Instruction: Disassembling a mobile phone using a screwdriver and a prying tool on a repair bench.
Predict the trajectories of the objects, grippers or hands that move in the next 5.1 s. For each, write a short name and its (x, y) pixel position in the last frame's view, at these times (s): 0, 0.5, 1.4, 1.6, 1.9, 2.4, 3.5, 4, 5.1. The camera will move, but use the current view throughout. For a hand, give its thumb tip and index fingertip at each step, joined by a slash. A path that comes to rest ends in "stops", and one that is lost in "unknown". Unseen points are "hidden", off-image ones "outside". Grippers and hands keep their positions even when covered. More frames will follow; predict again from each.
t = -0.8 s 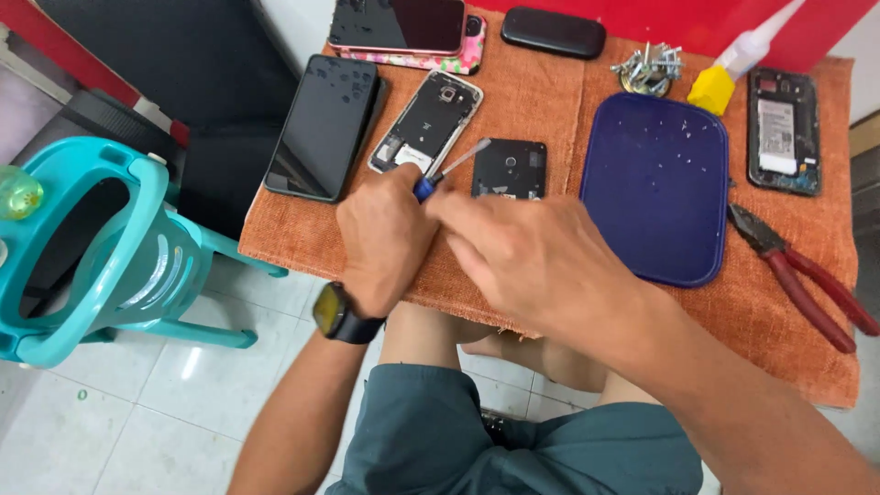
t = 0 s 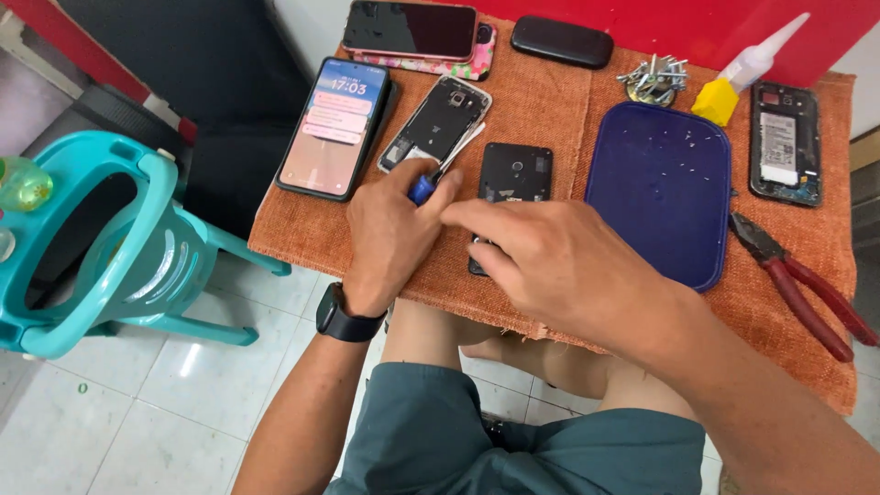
blue-handled screwdriver: (436, 176) (431, 176) (423, 173) (422, 174) (411, 167) stops
left hand: (458, 175)/(438, 172) (451, 178)/(438, 197) (439, 176)/(432, 200) (441, 174)/(432, 201) (435, 166)/(447, 167) (438, 169)/(449, 173) (432, 173)/(440, 194) (434, 170)/(440, 196) (431, 170)/(444, 187)
right hand: (479, 246)/(445, 216) (478, 251)/(425, 235) (474, 223)/(437, 191) (478, 232)/(434, 218) (471, 232)/(455, 209) (466, 242)/(423, 227) (469, 241)/(424, 228) (475, 247)/(425, 227) (486, 253)/(424, 228)

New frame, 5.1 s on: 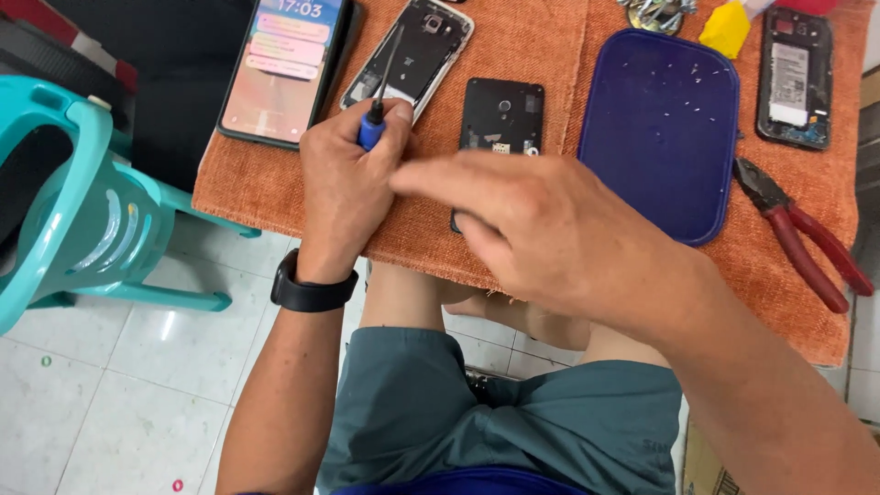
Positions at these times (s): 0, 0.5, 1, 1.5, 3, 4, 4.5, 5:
right hand: (467, 209)/(392, 180) (465, 187)/(417, 157) (447, 181)/(406, 165) (439, 188)/(402, 174) (478, 193)/(395, 149) (452, 170)/(445, 173) (455, 202)/(395, 181) (467, 217)/(389, 147)

